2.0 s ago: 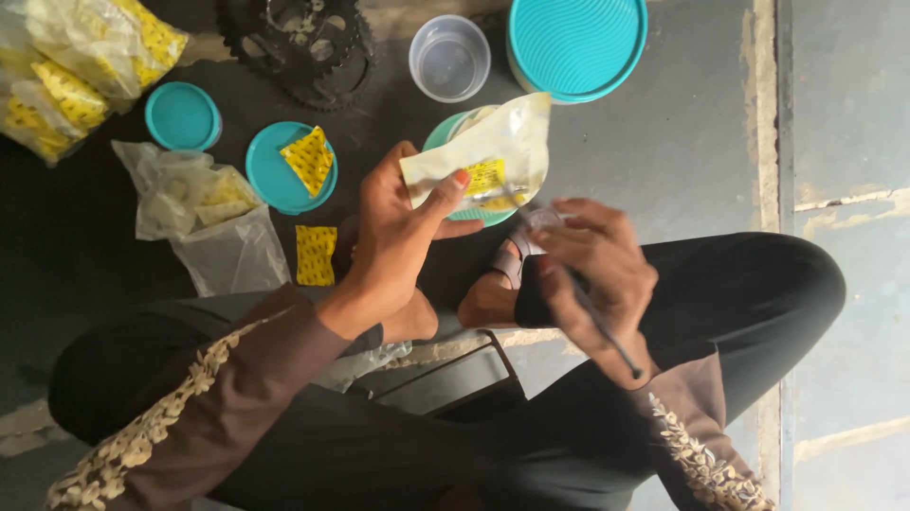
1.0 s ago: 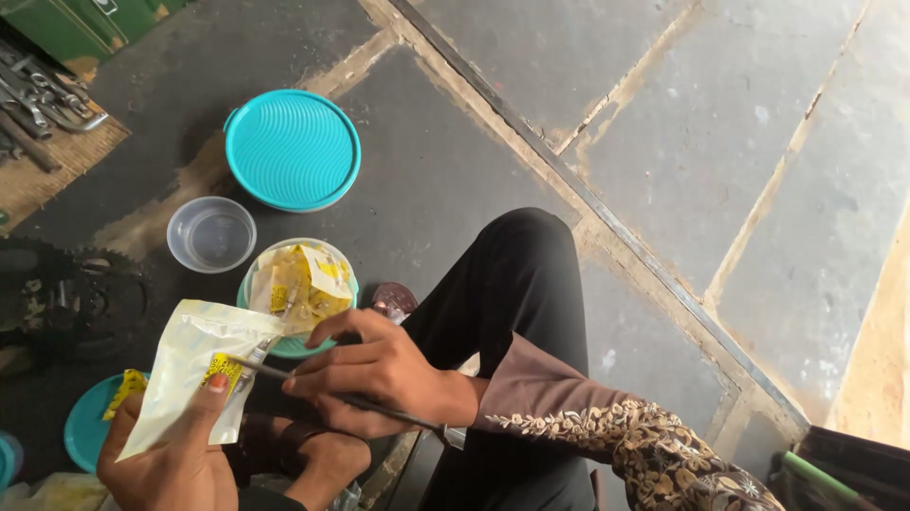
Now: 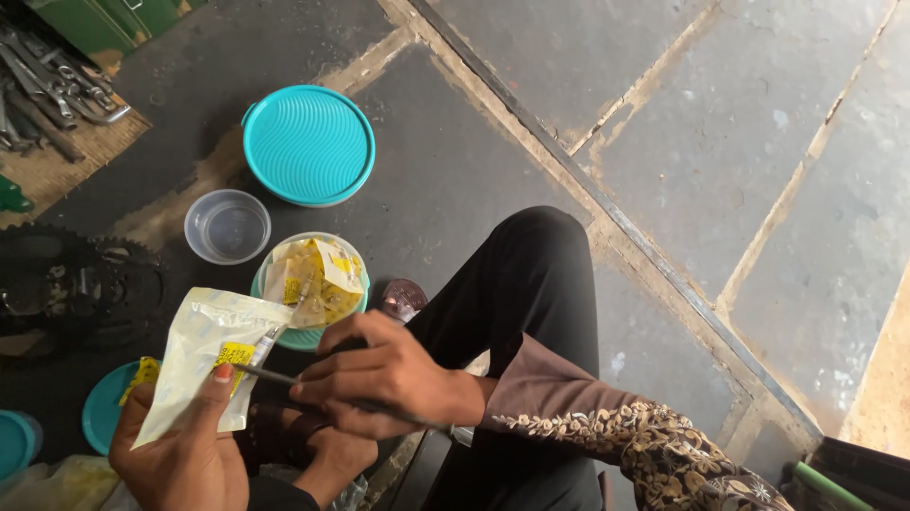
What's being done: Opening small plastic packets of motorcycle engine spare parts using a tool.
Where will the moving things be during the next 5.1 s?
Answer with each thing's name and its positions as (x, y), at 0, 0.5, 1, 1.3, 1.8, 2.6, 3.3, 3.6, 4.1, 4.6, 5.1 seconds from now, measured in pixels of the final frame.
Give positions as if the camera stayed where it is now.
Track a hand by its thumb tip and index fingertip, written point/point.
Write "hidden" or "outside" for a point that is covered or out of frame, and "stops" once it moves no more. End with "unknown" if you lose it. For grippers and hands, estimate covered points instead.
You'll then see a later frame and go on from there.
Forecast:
thin dark metal rod: (341, 397) (350, 391) (350, 385) (375, 348) (350, 381) (342, 384) (379, 301) (370, 303) (369, 304) (358, 335) (371, 344)
white and yellow parts packet: (212, 358) (210, 353) (211, 364) (209, 323) (220, 324) (221, 329) (273, 293) (273, 293) (273, 293) (273, 293) hidden
parts packet with wide yellow edge: (142, 378) (142, 378) (142, 378) (142, 378) (142, 378) (142, 378) (142, 378) (142, 378) (137, 376) (171, 334) (134, 411)
left hand: (223, 373)/(199, 373) (223, 369)/(198, 368) (220, 379)/(204, 374) (213, 354)/(208, 359) (219, 350)/(212, 371) (219, 352)/(209, 369) (204, 329)/(175, 333) (156, 384)/(139, 378) (210, 353)/(175, 341) (186, 293)/(194, 285) (245, 372)/(200, 310)
right hand: (332, 410)/(301, 387) (332, 406)/(301, 384) (335, 397)/(307, 378) (350, 356)/(335, 349) (331, 381)/(327, 373) (332, 377)/(311, 362) (343, 298)/(348, 280) (335, 307)/(344, 281) (338, 303)/(347, 281) (321, 331)/(326, 309) (338, 332)/(336, 319)

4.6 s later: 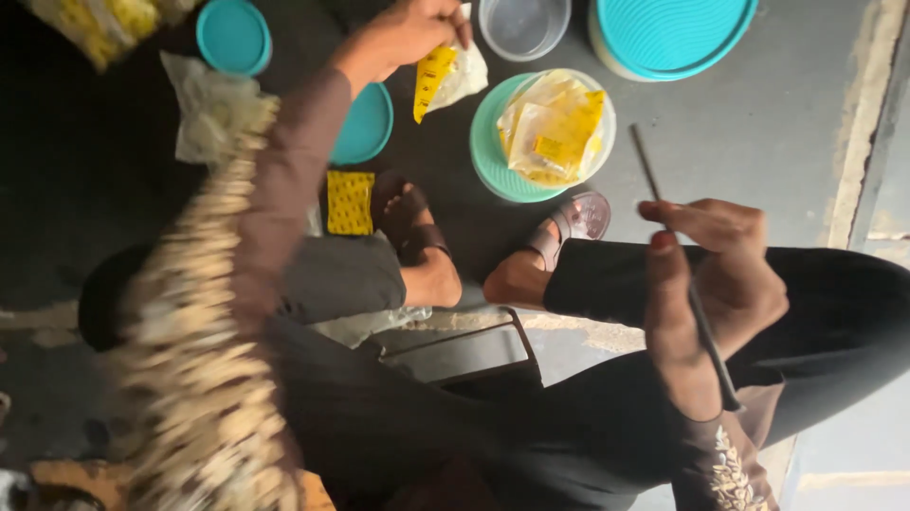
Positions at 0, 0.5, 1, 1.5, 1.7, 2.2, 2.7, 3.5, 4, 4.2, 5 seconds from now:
thin dark metal rod: (684, 270) (668, 283) (620, 296) (629, 290) (629, 292) (629, 289) (618, 285) (601, 288) (614, 284) stops
parts packet with wide yellow edge: (446, 74) (548, 160) (509, 127) (546, 140) (560, 136) (541, 138) (547, 143) (547, 146) (552, 145) (552, 145) (545, 143)
left hand: (452, 42)/(463, 41) (502, 178)/(529, 84) (511, 162)/(502, 58) (506, 136)/(488, 134) (514, 149)/(493, 146) (535, 185)/(542, 141) (541, 192)/(544, 154) (538, 183)/(549, 151) stops
right hand: (660, 230)/(666, 210) (652, 241)/(652, 225) (590, 270)/(593, 251) (605, 263)/(604, 244) (600, 266)/(602, 246) (601, 262)/(605, 243) (592, 265)/(598, 244) (590, 276)/(591, 261) (587, 273)/(590, 257) stops

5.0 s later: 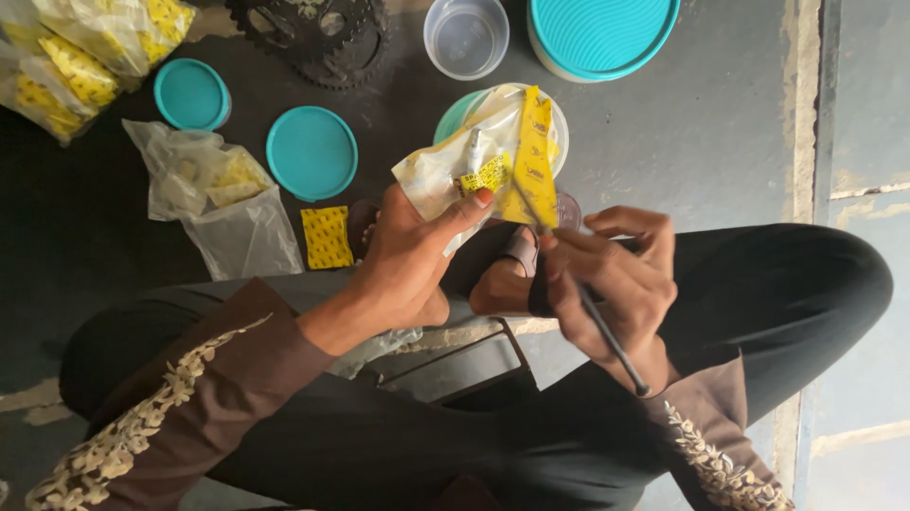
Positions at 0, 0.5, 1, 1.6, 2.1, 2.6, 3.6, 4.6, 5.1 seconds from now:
thin dark metal rod: (574, 284) (566, 286) (579, 292) (606, 294) (664, 231) (653, 205) (658, 191) (630, 217) (623, 223)
small yellow and white parts packet: (326, 237) (326, 237) (326, 237) (326, 237) (326, 237) (310, 239) (288, 242) (294, 199) (280, 182)
left hand: (484, 199)/(492, 161) (481, 198)/(490, 160) (483, 198)/(492, 160) (485, 200)/(490, 157) (423, 130)/(384, 107) (234, 172)/(213, 157) (318, 255)/(307, 250) (302, 186)/(283, 180) (278, 172)/(254, 158)
right hand: (549, 271)/(550, 251) (544, 272)/(542, 253) (547, 273)/(548, 247) (562, 274)/(560, 259) (642, 211)/(641, 192) (625, 184)/(624, 179) (641, 177)/(640, 168) (606, 192)/(601, 180) (596, 198)/(593, 188)

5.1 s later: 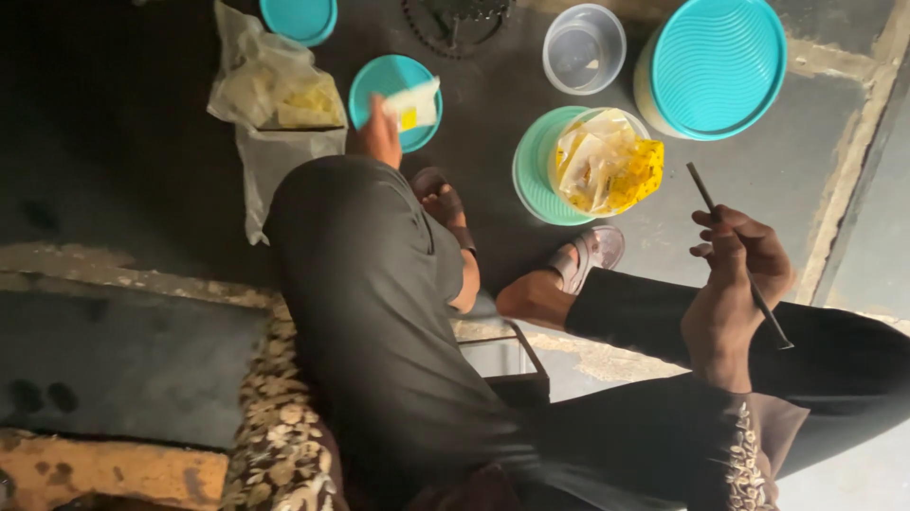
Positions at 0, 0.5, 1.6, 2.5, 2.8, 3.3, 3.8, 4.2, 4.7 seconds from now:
thin dark metal rod: (738, 255) (733, 280) (682, 333) (664, 323) (662, 322) (670, 328) (664, 325) (663, 328) (698, 329)
small yellow and white parts packet: (411, 108) hidden (595, 167) (607, 192) (607, 189) (607, 192) (607, 188) (610, 195) (610, 202)
right hand: (723, 225)/(721, 216) (715, 251)/(711, 234) (654, 307)/(662, 292) (637, 300)/(645, 287) (640, 299)/(645, 285) (642, 299)/(644, 284) (639, 302)/(644, 283) (631, 300)/(636, 285) (667, 304)/(666, 289)

